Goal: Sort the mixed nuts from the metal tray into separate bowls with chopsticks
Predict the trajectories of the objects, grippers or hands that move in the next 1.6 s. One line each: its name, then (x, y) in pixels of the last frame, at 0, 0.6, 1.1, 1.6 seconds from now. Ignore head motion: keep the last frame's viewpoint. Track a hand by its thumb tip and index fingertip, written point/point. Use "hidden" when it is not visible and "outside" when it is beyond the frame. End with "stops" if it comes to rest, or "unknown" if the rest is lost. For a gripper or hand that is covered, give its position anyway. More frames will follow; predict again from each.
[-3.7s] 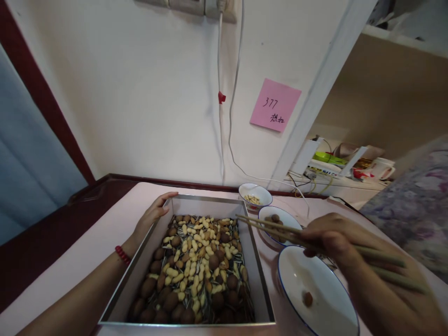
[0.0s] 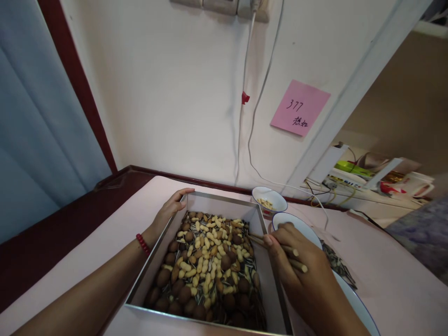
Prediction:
pair of wooden chopsticks: (274, 248) (291, 246) (317, 251) (352, 258)
right hand: (268, 236)/(273, 258) (293, 237)/(295, 260) unknown

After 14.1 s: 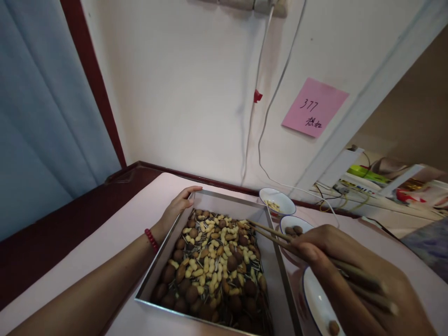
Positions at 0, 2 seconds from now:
pair of wooden chopsticks: (305, 253) (330, 255)
right hand: (301, 248)/(294, 256) (319, 246)/(312, 263)

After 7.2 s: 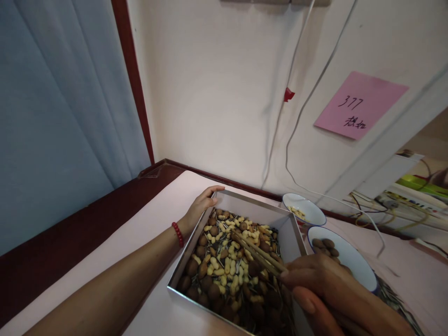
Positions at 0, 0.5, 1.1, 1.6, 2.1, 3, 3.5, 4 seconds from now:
pair of wooden chopsticks: hidden hidden (309, 270) (266, 273) (258, 274) (412, 293) outside hidden
left hand: (219, 200)/(224, 190) (221, 196)/(224, 186) (220, 198)/(223, 188) (220, 200)/(224, 189) (219, 201)/(224, 190) (220, 200)/(224, 189) (220, 194)/(223, 185) (215, 173)/(216, 167)

